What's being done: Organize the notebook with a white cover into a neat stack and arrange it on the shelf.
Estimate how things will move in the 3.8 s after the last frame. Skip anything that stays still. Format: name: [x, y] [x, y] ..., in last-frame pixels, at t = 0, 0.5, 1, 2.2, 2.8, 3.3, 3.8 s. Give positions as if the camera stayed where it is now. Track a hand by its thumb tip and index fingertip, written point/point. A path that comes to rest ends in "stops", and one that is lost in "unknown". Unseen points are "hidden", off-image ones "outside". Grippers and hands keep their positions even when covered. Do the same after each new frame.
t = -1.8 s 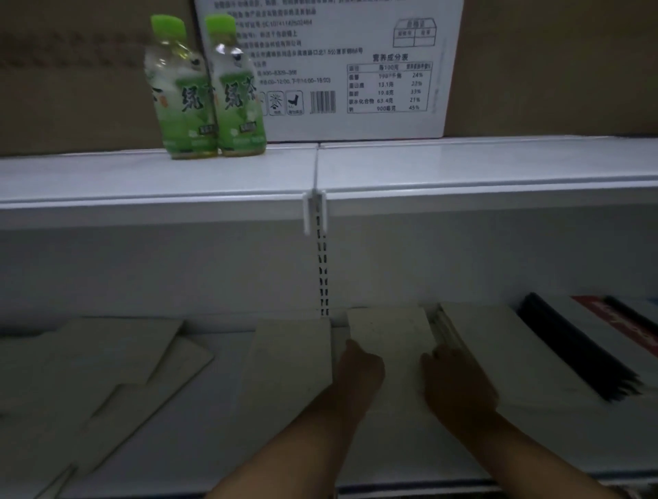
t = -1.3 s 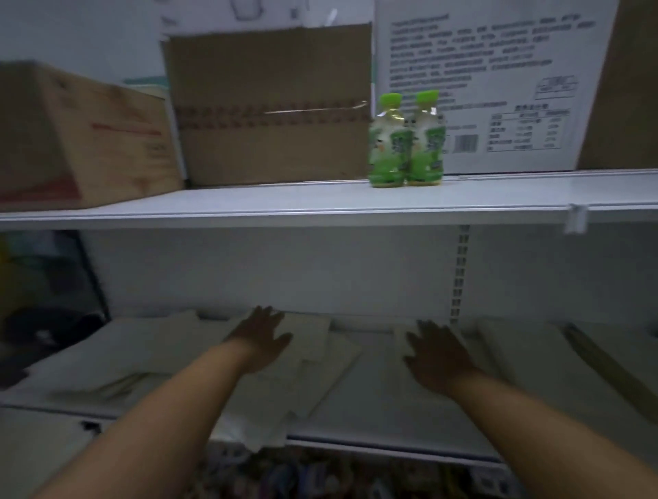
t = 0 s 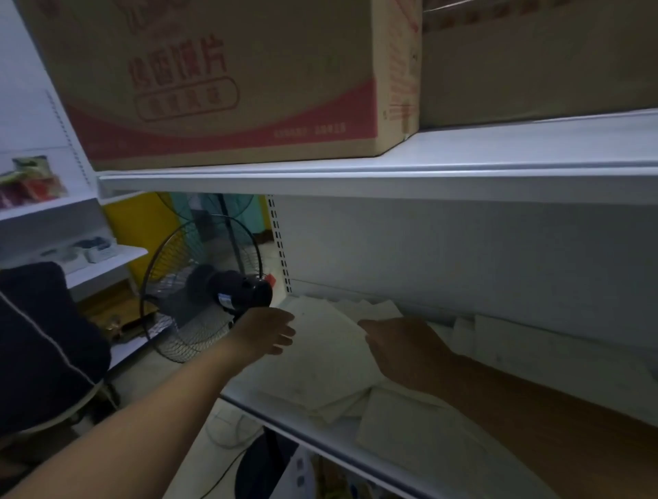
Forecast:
bunch of white notebooks: [324, 352] [304, 312] [311, 321] [250, 325] [285, 324] [479, 461] outside
left hand: [287, 314]/[292, 322] [290, 322]/[297, 304] [294, 325]/[299, 308] [225, 326]/[238, 314] [248, 325]/[261, 304] [409, 412]/[438, 429] outside
right hand: [376, 355]/[370, 350] [379, 339]/[406, 306] [380, 327]/[384, 323] [286, 344]/[339, 327] [349, 310]/[361, 288] [525, 458]/[529, 420] outside

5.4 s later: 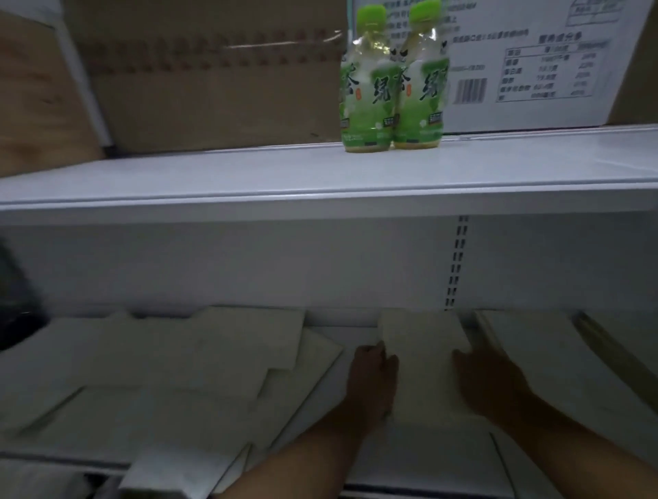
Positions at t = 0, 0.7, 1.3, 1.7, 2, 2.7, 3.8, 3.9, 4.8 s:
bunch of white notebooks: [427, 365] [445, 356] stops
bunch of white notebooks: [247, 335] [247, 335] [176, 364] [145, 357] [130, 338] [69, 377] outside outside outside
left hand: [392, 357]/[391, 350] [189, 383]/[195, 353] [99, 338]/[121, 319] [109, 361]/[121, 346] [94, 344]/[107, 326] outside/[39, 351] outside outside outside
right hand: [463, 362]/[460, 360] [270, 355]/[295, 368] [225, 328]/[215, 317] [236, 360]/[283, 357] [255, 356]/[277, 339] [132, 324]/[130, 315] outside outside outside

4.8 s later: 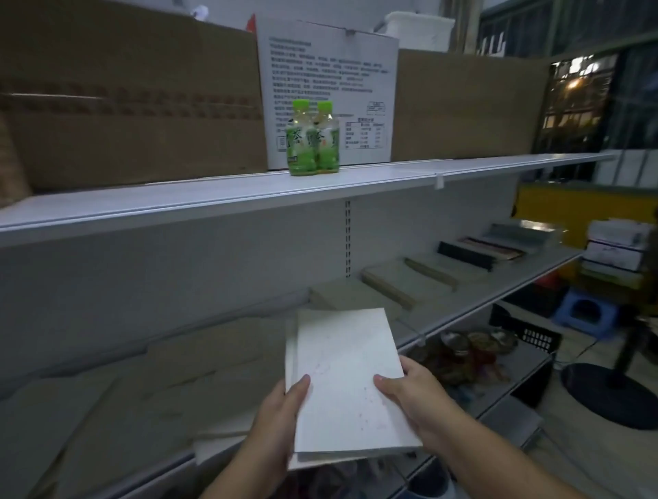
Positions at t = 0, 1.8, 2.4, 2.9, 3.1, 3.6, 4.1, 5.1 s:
bunch of white notebooks: [347, 383] [343, 309] [340, 293] stops
bunch of white notebooks: hidden [22, 439] [22, 439] [22, 439] [22, 439] [16, 451] outside outside
left hand: [312, 379]/[316, 380] [334, 294]/[327, 308] [114, 438]/[83, 433] outside outside outside outside outside
right hand: [372, 377]/[370, 362] [369, 295]/[356, 292] [245, 363]/[230, 368] [104, 431]/[92, 429] [79, 423]/[89, 428] [70, 428]/[98, 426] outside outside

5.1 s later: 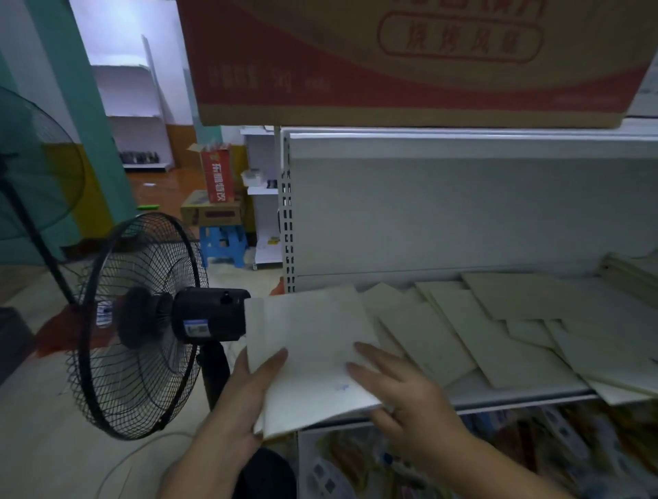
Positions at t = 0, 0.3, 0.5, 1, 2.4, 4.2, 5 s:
bunch of white notebooks: [311, 355] [289, 352] [283, 356] [281, 351] outside outside outside
left hand: [288, 354]/[278, 334] [255, 355]/[253, 331] [248, 349]/[251, 324] [247, 362]/[255, 334] outside outside [594, 317]/[554, 302]
right hand: [365, 401]/[343, 361] [370, 374]/[370, 335] [372, 349]/[373, 361] [454, 277]/[430, 285] outside outside [632, 315]/[604, 297]

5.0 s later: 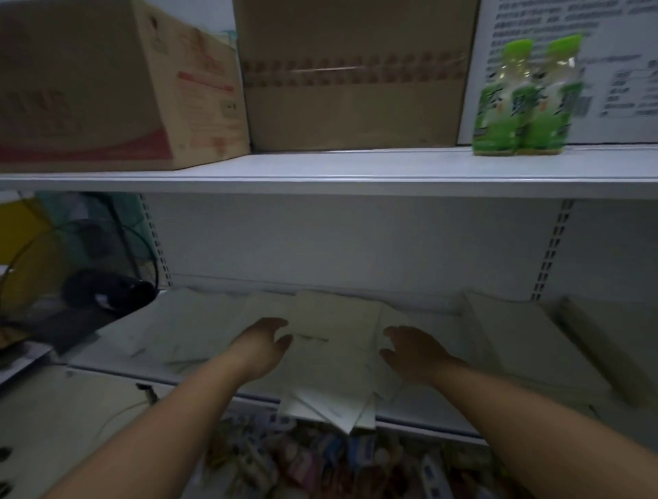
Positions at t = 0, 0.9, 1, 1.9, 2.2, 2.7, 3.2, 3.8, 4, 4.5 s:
bunch of white notebooks: [334, 317] [293, 313] [286, 314] [284, 319] [271, 318] [273, 330] [269, 322] [363, 373] [454, 436] outside
left hand: [292, 332]/[287, 316] [270, 310]/[274, 298] [263, 318]/[272, 310] [271, 329]/[277, 317] [264, 327]/[271, 308] [267, 330]/[273, 315] [264, 315]/[274, 308] [341, 358]/[352, 339] [414, 385]/[431, 393] outside
right hand: [380, 346]/[383, 327] [329, 288]/[319, 272] [328, 288]/[320, 271] [379, 356]/[385, 351] [410, 337]/[415, 327] [336, 330]/[358, 330] [371, 362]/[388, 353] [416, 391]/[419, 382] [509, 452]/[507, 430] outside

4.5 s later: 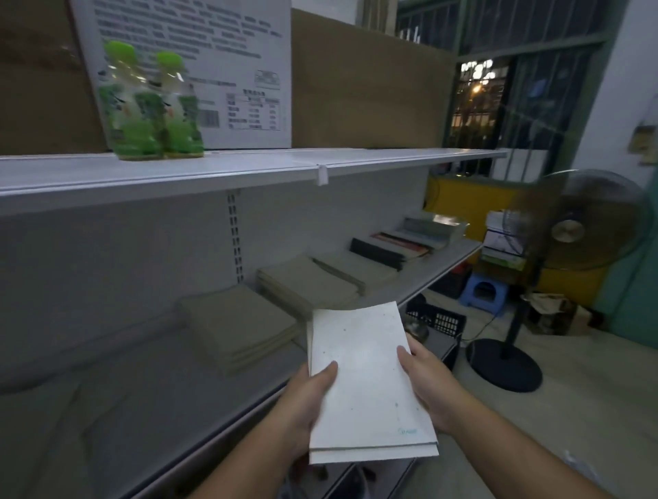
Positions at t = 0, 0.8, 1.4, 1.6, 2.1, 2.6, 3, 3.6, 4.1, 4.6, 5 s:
bunch of white notebooks: [368, 381] [402, 294] [355, 271] [352, 273] [351, 273] [347, 261] stops
left hand: [339, 363]/[336, 359] [372, 265]/[358, 268] [346, 266]/[324, 260] [346, 266]/[323, 260] [353, 264]/[329, 260] [215, 300]/[186, 287] outside outside outside outside outside
right hand: [395, 343]/[383, 326] [413, 279]/[405, 267] [373, 255]/[366, 258] [370, 258]/[365, 262] [366, 262]/[355, 257] [292, 271]/[285, 261] [130, 430]/[94, 403] [17, 469]/[15, 467] [13, 466]/[10, 447] outside/[10, 494] outside

